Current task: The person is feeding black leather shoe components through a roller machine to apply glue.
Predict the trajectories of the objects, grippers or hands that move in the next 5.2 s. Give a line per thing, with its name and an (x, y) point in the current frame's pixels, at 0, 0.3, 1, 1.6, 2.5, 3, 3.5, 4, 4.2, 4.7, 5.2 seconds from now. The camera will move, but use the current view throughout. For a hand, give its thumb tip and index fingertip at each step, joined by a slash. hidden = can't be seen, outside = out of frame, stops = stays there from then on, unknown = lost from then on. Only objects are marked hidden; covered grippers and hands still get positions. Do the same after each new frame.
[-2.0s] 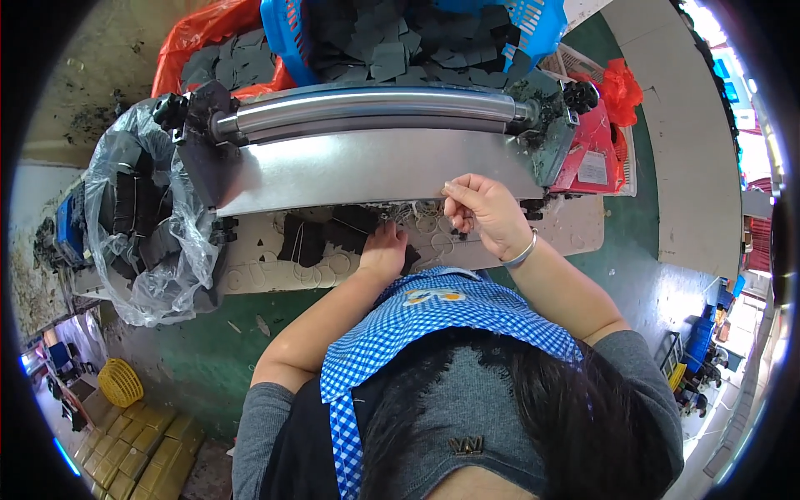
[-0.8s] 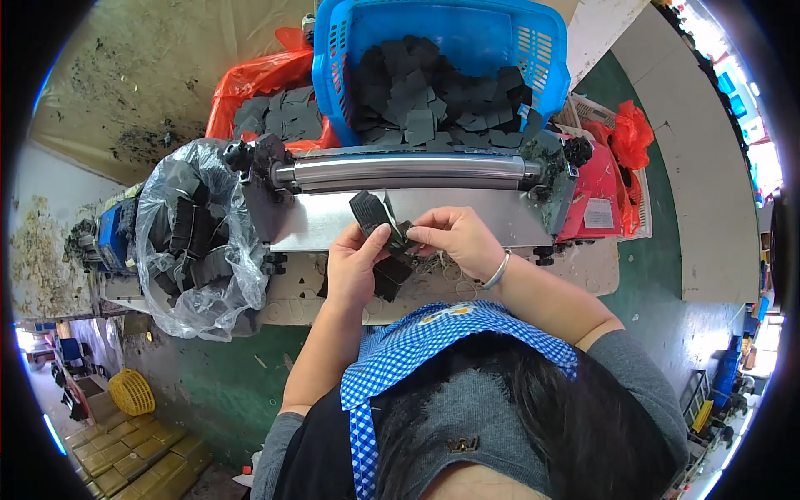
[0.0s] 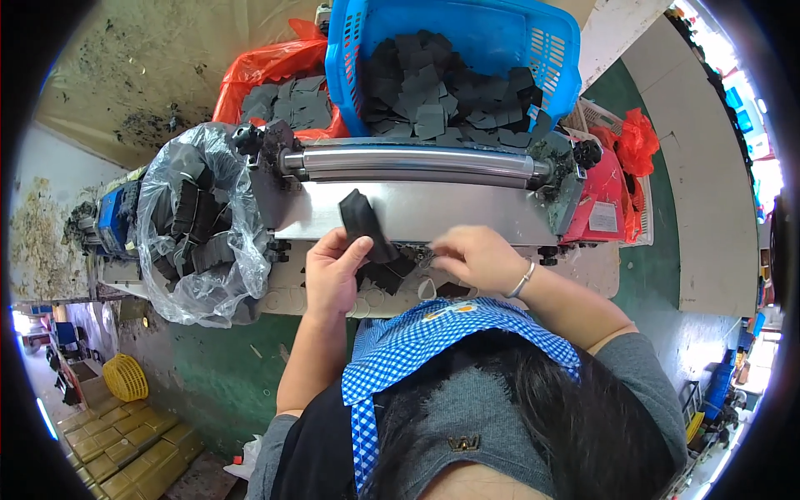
thin stack of black leather pieces: (365, 225) (381, 226) (390, 215) (391, 218) (383, 214) (378, 211) (377, 217) (383, 215) (383, 209) (380, 209) (391, 211)
black leather piece: hidden hidden hidden hidden hidden (415, 213) (446, 189) hidden hidden hidden hidden
black leather piece: hidden hidden hidden hidden hidden hidden hidden (411, 215) (442, 183) hidden hidden
left hand: (371, 238)/(371, 228) (383, 234)/(387, 220) (394, 224)/(392, 222) (398, 228)/(390, 235) (389, 222)/(385, 226) (387, 220)/(385, 228) (385, 225)/(385, 231) (391, 225)/(389, 234) (386, 225)/(382, 236) (389, 225)/(386, 231) (395, 223)/(393, 234)
right hand: (443, 262)/(445, 248) (430, 227)/(432, 234) (412, 237)/(407, 227) (423, 222)/(422, 223) (434, 202)/(433, 206) (433, 214)/(430, 223) (446, 194)/(444, 202) (420, 218)/(417, 228) (433, 202)/(429, 206) (446, 191)/(439, 201) (423, 217)/(422, 223)

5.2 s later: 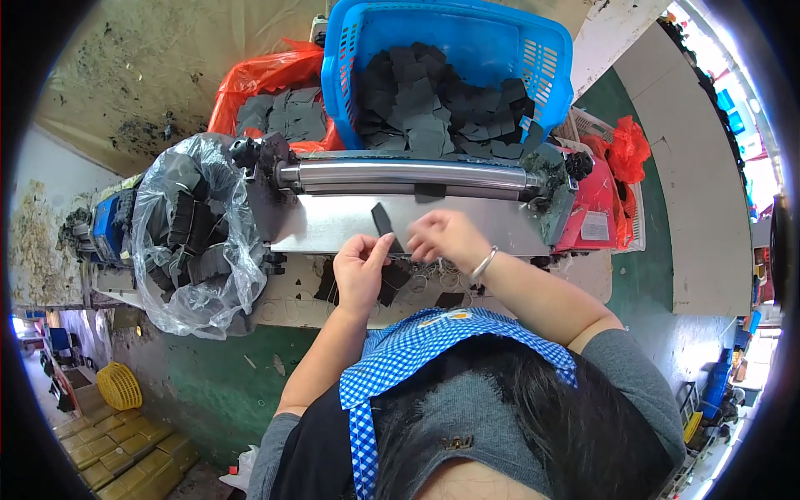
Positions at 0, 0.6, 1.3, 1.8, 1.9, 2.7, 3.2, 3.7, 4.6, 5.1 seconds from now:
thin stack of black leather pieces: (385, 225) (411, 222) hidden hidden hidden hidden hidden hidden hidden hidden
thick bundle of black leather pieces: (326, 282) (341, 291) (361, 302) (354, 289) (353, 293) (364, 269) (354, 284) (349, 284) (387, 268) (393, 257)
left hand: (389, 237)/(387, 247) (350, 248)/(354, 254) (363, 316)/(338, 271) (366, 300)/(337, 273) (364, 307)/(334, 278) (354, 292)/(331, 264) (317, 302)/(332, 277) (313, 320)/(313, 287) (337, 304)/(341, 303) (373, 286)/(374, 254)
right hand: (416, 230)/(415, 236) (431, 224)/(428, 237) (382, 315)/(356, 266) (369, 307)/(362, 256) (371, 307)/(362, 256) (395, 273)/(381, 236) (398, 268)/(381, 248) (391, 250)/(381, 248) (414, 252)/(400, 246) (405, 278)/(414, 243)

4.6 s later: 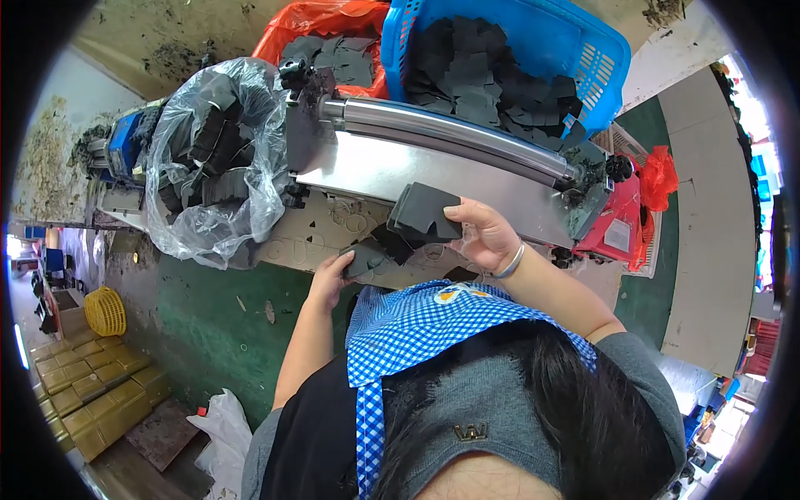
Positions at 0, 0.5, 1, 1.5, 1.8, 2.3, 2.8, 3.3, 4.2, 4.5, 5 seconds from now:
thick bundle of black leather pieces: (425, 214) (433, 202) (406, 193) (405, 201) (390, 183) (396, 186) (396, 182) (402, 187) (400, 184) (401, 185) (390, 178)
black leather piece: hidden hidden hidden hidden hidden hidden hidden hidden (424, 179) (464, 154) hidden
left hand: (349, 253)/(353, 253) (404, 231)/(407, 203) (424, 204)/(423, 187) (412, 201)/(416, 186) (404, 191)/(402, 177) (413, 188)/(412, 182) (413, 186)/(413, 178) (416, 188)/(413, 178) (413, 184)/(410, 178) (415, 185)/(413, 179) (410, 179)/(409, 174)
right hand: (451, 208)/(436, 200) (437, 232)/(457, 195) (440, 217)/(443, 201) (449, 198)/(443, 203) (474, 178)/(470, 188) (468, 170)/(463, 179) (470, 176)/(461, 186) (441, 194)/(438, 199) (446, 187)/(443, 198) (453, 179)/(450, 190) (448, 181)/(446, 191)

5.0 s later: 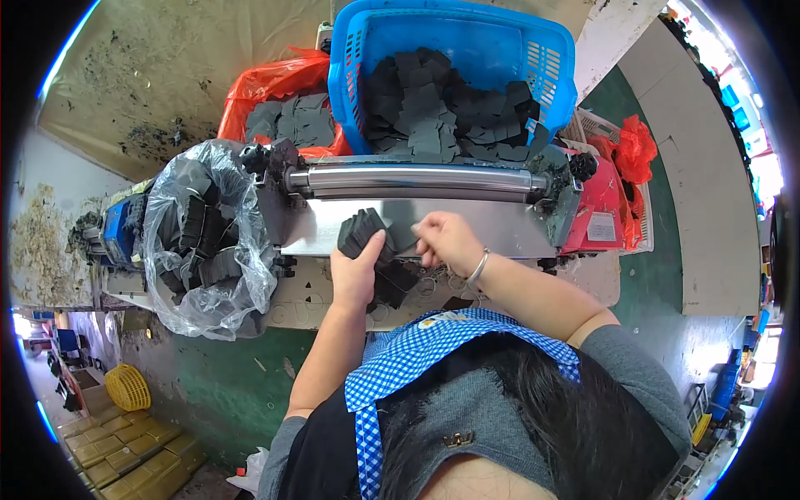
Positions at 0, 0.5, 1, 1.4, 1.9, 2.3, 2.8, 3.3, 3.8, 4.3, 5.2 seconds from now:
thick bundle of black leather pieces: (364, 235) (367, 232) (375, 239) (375, 235) (364, 233) (365, 232) (370, 231) (358, 232) (362, 234) (378, 236) (348, 244)
black leather piece: hidden hidden (396, 229) (430, 193) hidden hidden hidden hidden hidden hidden hidden
black leather piece: hidden hidden hidden hidden hidden hidden hidden hidden hidden (400, 225) (431, 188)
left hand: (382, 232)/(381, 227) (381, 233)/(378, 225) (385, 235)/(384, 223) (386, 236)/(384, 231) (379, 230)/(382, 227) (379, 226)/(383, 224) (380, 223)/(384, 221) (370, 224)/(372, 218) (371, 224)/(379, 225) (390, 242)/(389, 233) (357, 238)/(362, 230)
right hand: (418, 224)/(420, 233) (421, 222)/(421, 229) (411, 234)/(411, 237) (415, 232)/(419, 241) (424, 220)/(424, 226) (426, 216)/(426, 225) (411, 230)/(413, 234) (429, 215)/(429, 224) (434, 206)/(433, 217) (410, 238)/(408, 241) (436, 216)/(434, 226)

